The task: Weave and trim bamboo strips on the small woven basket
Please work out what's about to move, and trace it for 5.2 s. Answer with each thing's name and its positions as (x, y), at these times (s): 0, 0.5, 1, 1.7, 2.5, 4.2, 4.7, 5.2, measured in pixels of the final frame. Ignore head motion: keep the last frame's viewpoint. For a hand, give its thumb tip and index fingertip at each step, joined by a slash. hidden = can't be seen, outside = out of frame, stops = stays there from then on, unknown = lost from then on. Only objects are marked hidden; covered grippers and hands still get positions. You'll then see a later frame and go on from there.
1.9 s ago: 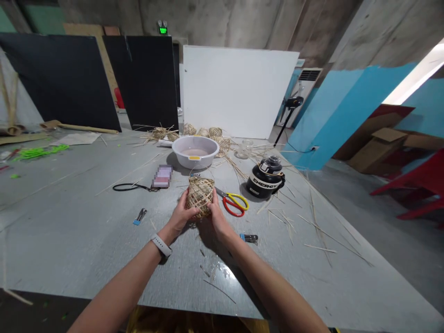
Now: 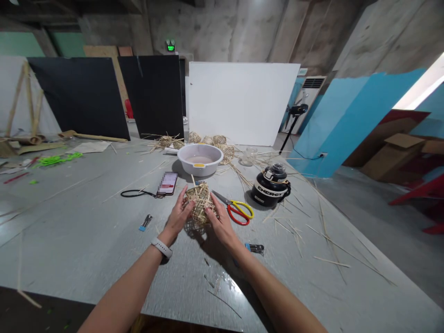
left hand: (195, 200)/(187, 186) (201, 206)/(197, 196) (201, 207)/(196, 199) (199, 205)/(186, 190) (200, 211)/(188, 190) (194, 200)/(198, 197) unknown
right hand: (207, 208)/(209, 193) (209, 206)/(211, 192) (208, 207)/(210, 194) (209, 209)/(208, 198) (209, 212)/(210, 201) (208, 207)/(206, 199) (207, 208)/(200, 203) (204, 211)/(201, 202)

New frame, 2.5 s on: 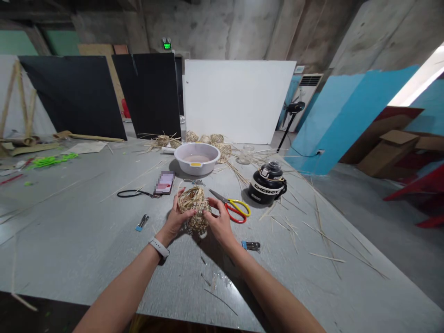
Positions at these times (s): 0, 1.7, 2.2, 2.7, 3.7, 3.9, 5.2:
left hand: (196, 210)/(184, 189) (190, 200)/(194, 196) unknown
right hand: (205, 211)/(207, 200) (204, 206)/(202, 198) (204, 207)/(197, 203) (201, 210)/(197, 201) unknown

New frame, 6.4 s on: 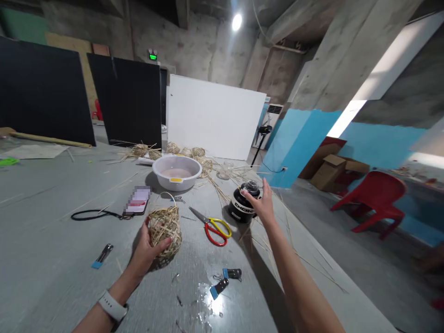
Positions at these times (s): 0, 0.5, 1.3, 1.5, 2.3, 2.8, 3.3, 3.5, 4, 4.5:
small woven bamboo basket: (164, 233) (165, 231) (167, 229) (161, 235) (150, 247) (146, 255) (143, 260) (142, 261) (144, 259) (149, 252)
black ENERGY water jug: (244, 203) (244, 201) (229, 225) (215, 242) (213, 245) stops
left hand: (171, 234)/(154, 213) (171, 234)/(152, 212) (174, 248)/(153, 208) (168, 248)/(151, 208) (132, 239)/(153, 224) (135, 240)/(153, 230) (143, 249)/(141, 228) (145, 250)/(137, 227) (148, 251)/(136, 224) (139, 240)/(134, 223)
right hand: (244, 190)/(263, 177) (242, 191)/(256, 176) (228, 217)/(251, 185) (213, 238)/(233, 197) (213, 254)/(234, 215) (161, 286)/(159, 255) (156, 284)/(158, 269) (157, 286)/(158, 273) (154, 289)/(160, 275) (158, 264)/(166, 264)

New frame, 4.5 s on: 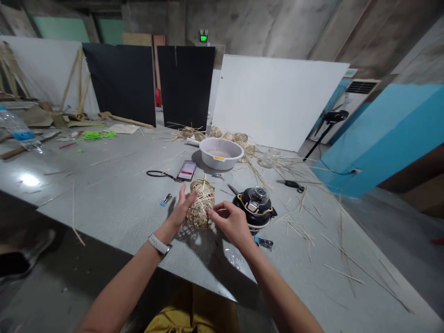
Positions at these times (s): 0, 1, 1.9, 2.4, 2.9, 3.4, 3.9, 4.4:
left hand: (196, 192)/(189, 184) (194, 218)/(189, 202) (193, 221)/(186, 203) (194, 219)/(186, 200) (193, 216)/(189, 195) (195, 218)/(191, 196) (195, 219)/(192, 196) (194, 214)/(191, 197)
right hand: (208, 210)/(212, 213) (203, 218)/(206, 221) (201, 222)/(203, 222) (202, 218)/(204, 218) (203, 221)/(204, 212) (201, 223)/(205, 213) stops

